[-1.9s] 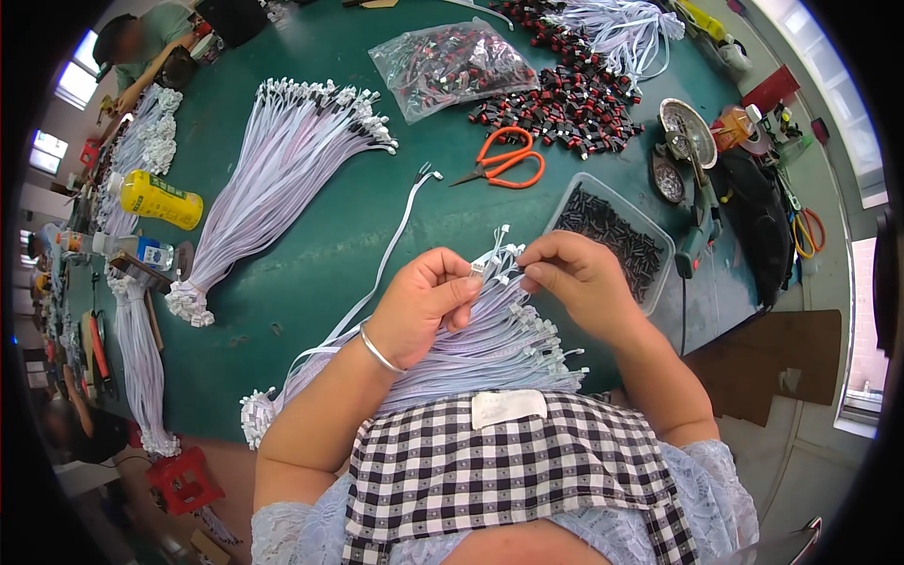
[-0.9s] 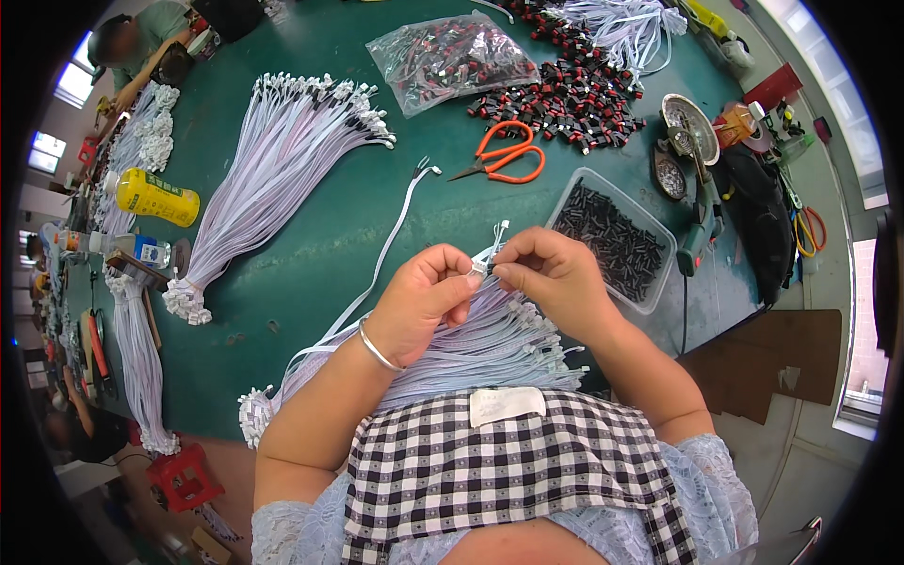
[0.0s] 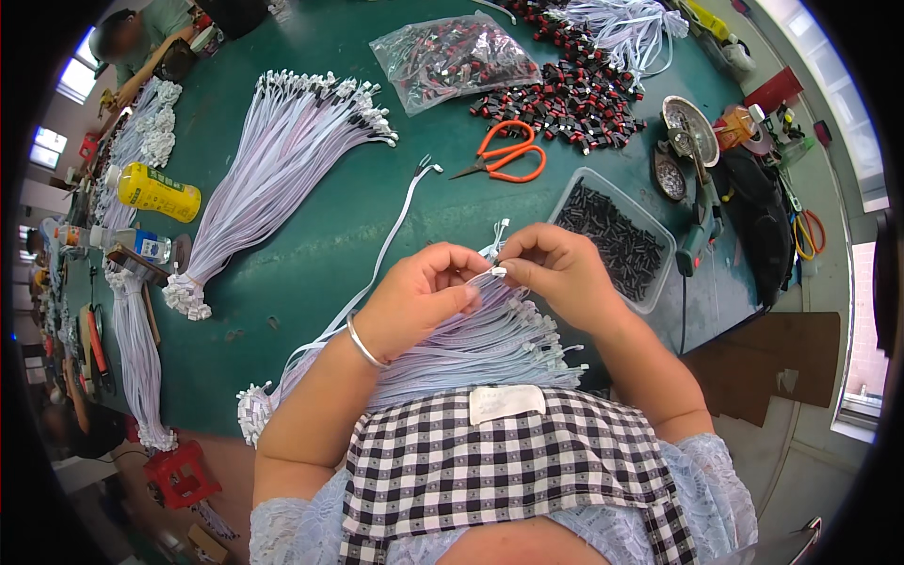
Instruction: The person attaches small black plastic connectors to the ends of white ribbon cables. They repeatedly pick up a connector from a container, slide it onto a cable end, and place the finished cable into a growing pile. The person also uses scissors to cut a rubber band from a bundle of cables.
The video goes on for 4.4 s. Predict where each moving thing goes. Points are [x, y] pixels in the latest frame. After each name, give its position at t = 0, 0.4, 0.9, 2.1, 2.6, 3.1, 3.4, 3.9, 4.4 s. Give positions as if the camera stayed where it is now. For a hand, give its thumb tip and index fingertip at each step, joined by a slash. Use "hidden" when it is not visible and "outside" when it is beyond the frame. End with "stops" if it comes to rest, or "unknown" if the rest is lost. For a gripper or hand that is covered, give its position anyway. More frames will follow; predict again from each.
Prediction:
white ribbon cable: [483, 275] [489, 275] [351, 249] [407, 226] stops
white ribbon cable: hidden hidden hidden [527, 274] [590, 265] [511, 280] stops
small black plastic connector: hidden hidden hidden hidden hidden [556, 274] [535, 272] stops
left hand: [479, 288]/[484, 264] [472, 279]/[471, 247] [402, 151]/[399, 143] [532, 320]/[547, 314] [557, 263]/[567, 251] [508, 284]/[509, 286] stops
right hand: [506, 271]/[503, 263] [499, 275]/[492, 246] [583, 212]/[579, 178] [621, 239]/[617, 233] [621, 244]/[624, 236] [563, 283]/[560, 267] [539, 282]/[541, 269] stops

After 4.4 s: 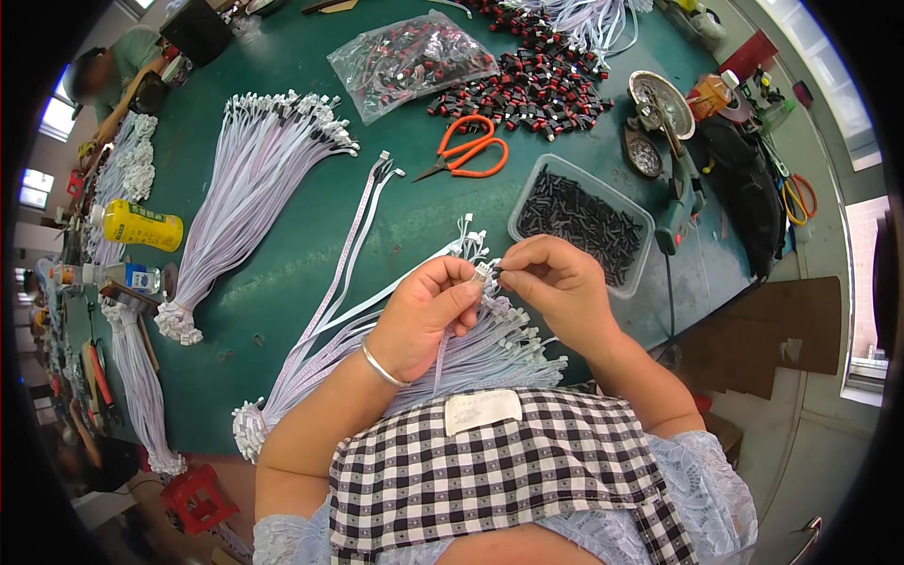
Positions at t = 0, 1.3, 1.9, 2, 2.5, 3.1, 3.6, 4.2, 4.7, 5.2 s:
white ribbon cable: [480, 275] [449, 162] [328, 277] [331, 239] stops
white ribbon cable: hidden hidden hidden hidden [424, 194] [460, 264] [459, 272] [465, 275] [461, 268] [464, 268]
left hand: [475, 282]/[478, 283] [431, 183]/[427, 154] [379, 175]/[369, 155] [423, 248]/[419, 223] [432, 208]/[445, 191] [457, 267]/[456, 261] [456, 278]/[452, 270] [459, 278]/[461, 274] [454, 277]/[451, 271] [455, 278]/[452, 271]
right hand: [506, 277]/[504, 268] [512, 227]/[508, 181] [583, 242]/[584, 229] [585, 247]/[586, 234] [585, 240]/[576, 230] [587, 241]/[577, 231] [542, 270]/[533, 258] [497, 267]/[486, 258] [492, 264]/[496, 250] [485, 273]/[492, 264]

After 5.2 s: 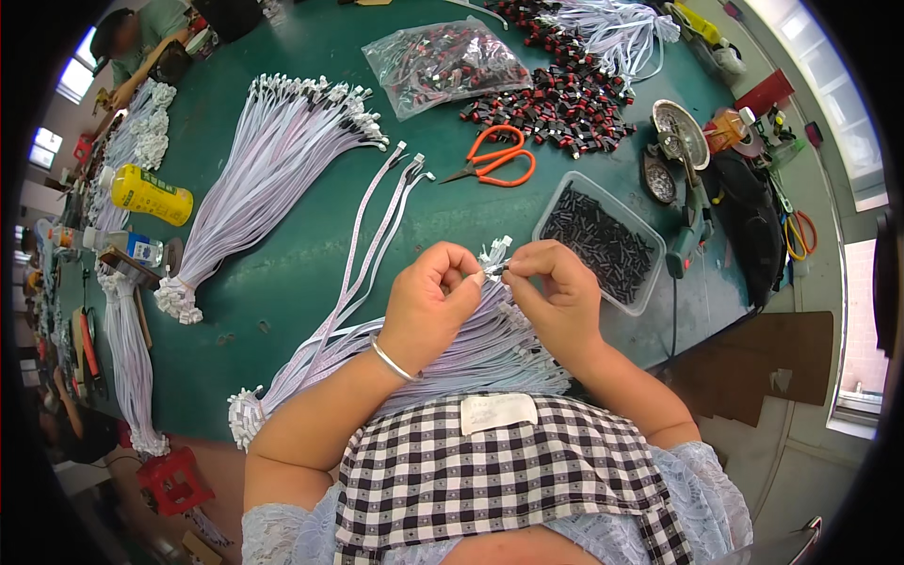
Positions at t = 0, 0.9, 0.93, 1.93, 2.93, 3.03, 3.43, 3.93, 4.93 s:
white ribbon cable: [486, 273] [482, 274] [482, 276] [480, 276] [492, 286] [491, 283] [470, 258] [392, 143] [329, 229]
left hand: [476, 282]/[473, 275] [486, 282]/[485, 273] [486, 283]/[486, 274] [484, 282]/[480, 273] [482, 301]/[482, 260] [480, 296]/[484, 257] [463, 269]/[475, 228] [399, 176]/[390, 155] [482, 291]/[489, 260]
right hand: [506, 280]/[515, 272] [502, 282]/[507, 271] [502, 283]/[505, 271] [501, 274]/[495, 257] [507, 284]/[499, 275] [503, 285]/[497, 275] [483, 263]/[473, 245] [612, 268]/[611, 249] [609, 259]/[607, 257]

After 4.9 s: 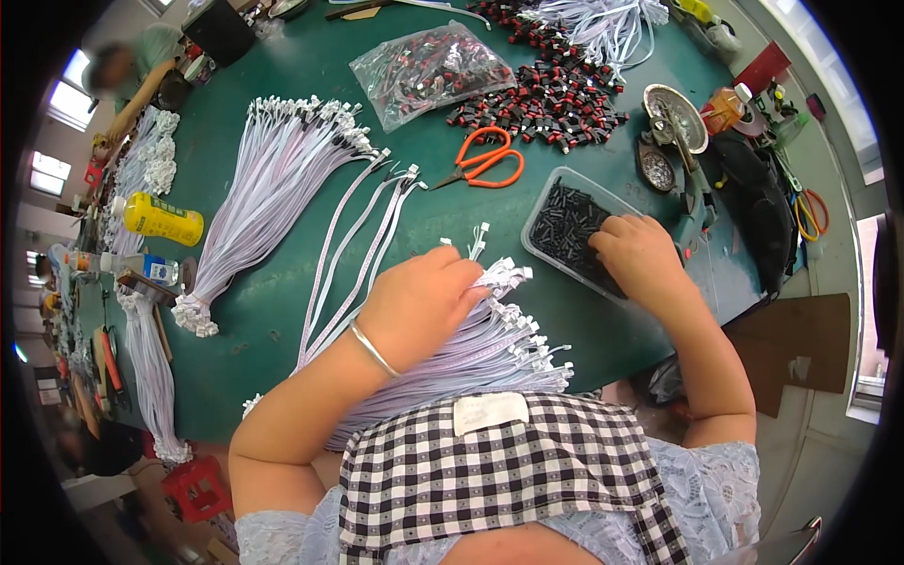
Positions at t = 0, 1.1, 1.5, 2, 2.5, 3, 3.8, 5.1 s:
left hand: [474, 293]/[479, 262] [488, 283]/[482, 279] [493, 287]/[486, 278] [491, 284]/[485, 278] [495, 288]/[489, 280] [497, 289]/[490, 280] [497, 294]/[486, 285] [493, 322]/[493, 280]
right hand: [607, 253]/[604, 251] [589, 251]/[582, 241] [521, 283]/[522, 273] [512, 283]/[518, 273] [511, 280]/[514, 271] [513, 278]/[514, 268] [516, 282]/[513, 270] [518, 291]/[507, 284]

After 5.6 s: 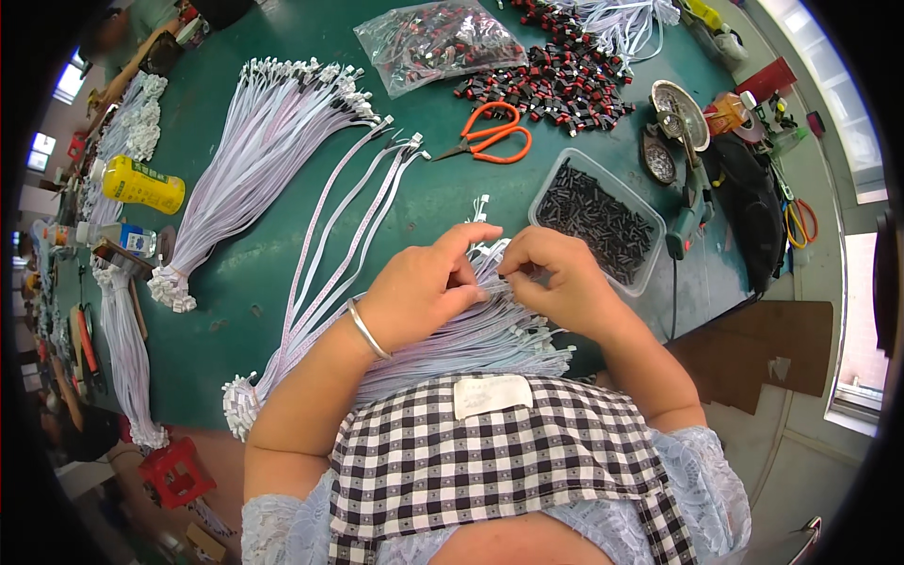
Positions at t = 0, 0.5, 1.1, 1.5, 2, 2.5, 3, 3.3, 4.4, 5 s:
white ribbon cable: [490, 280] [454, 202] [418, 232] stops
white ribbon cable: hidden hidden [454, 187] [500, 224] [477, 259] [468, 259] [477, 268] [479, 259] [470, 249] [472, 248]
left hand: [476, 298]/[494, 232] [440, 220]/[428, 188] [428, 219]/[431, 204] [498, 228]/[497, 222] [476, 265]/[483, 260] [472, 264]/[473, 254] [482, 280]/[482, 265] [473, 274]/[466, 262] [473, 255]/[474, 253] [475, 252]/[472, 254]
right hand: [512, 281]/[509, 268] [521, 214]/[515, 161] [604, 236]/[603, 223] [588, 240]/[589, 230] [582, 243]/[578, 233] [497, 283]/[495, 268] [496, 278]/[493, 271] [511, 249]/[518, 242] [498, 256]/[492, 246] [503, 248]/[498, 240]

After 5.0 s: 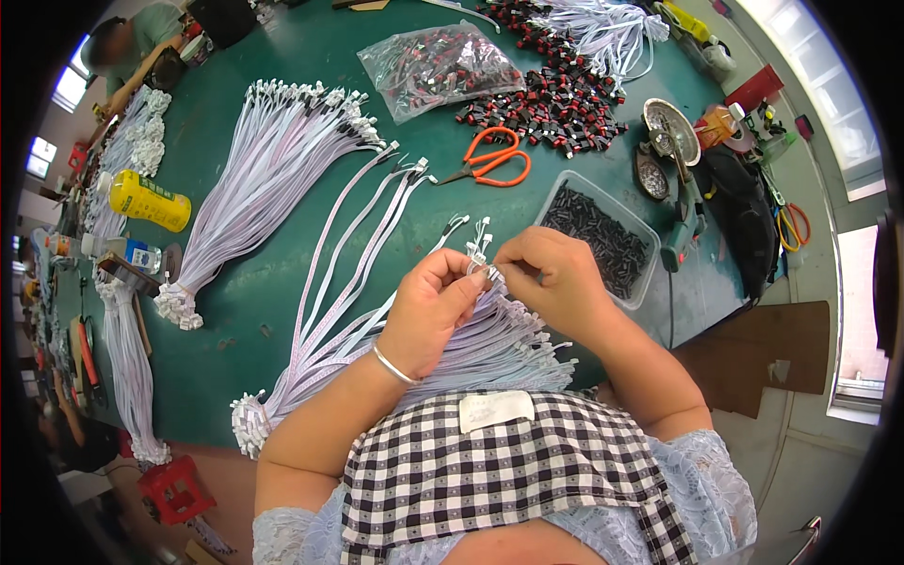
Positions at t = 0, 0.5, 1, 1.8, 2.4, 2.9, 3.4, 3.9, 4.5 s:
white ribbon cable: [429, 253] [429, 253] [429, 253] [429, 253] [429, 253] [429, 253] [436, 247] [378, 210] [378, 210]
white ribbon cable: [477, 268] [471, 258] [475, 260] [486, 278] [528, 270] [421, 178] [394, 194] stops
white ribbon cable: hidden hidden hidden hidden hidden hidden [433, 269] [399, 228] [469, 205]
left hand: [480, 273]/[477, 275] [473, 273]/[476, 268] [477, 278]/[478, 270] [484, 303]/[488, 271] [488, 291]/[485, 260] [412, 194]/[407, 176] [401, 287]/[408, 271] [363, 258]/[364, 244] [464, 224]/[469, 214]
right hand: [506, 269]/[502, 260] [513, 267]/[510, 256] [504, 271]/[500, 255] [511, 276]/[504, 262] [505, 284]/[496, 233] [578, 229]/[579, 217] [594, 262]/[595, 254] [598, 261]/[601, 255] [601, 250]/[601, 244]

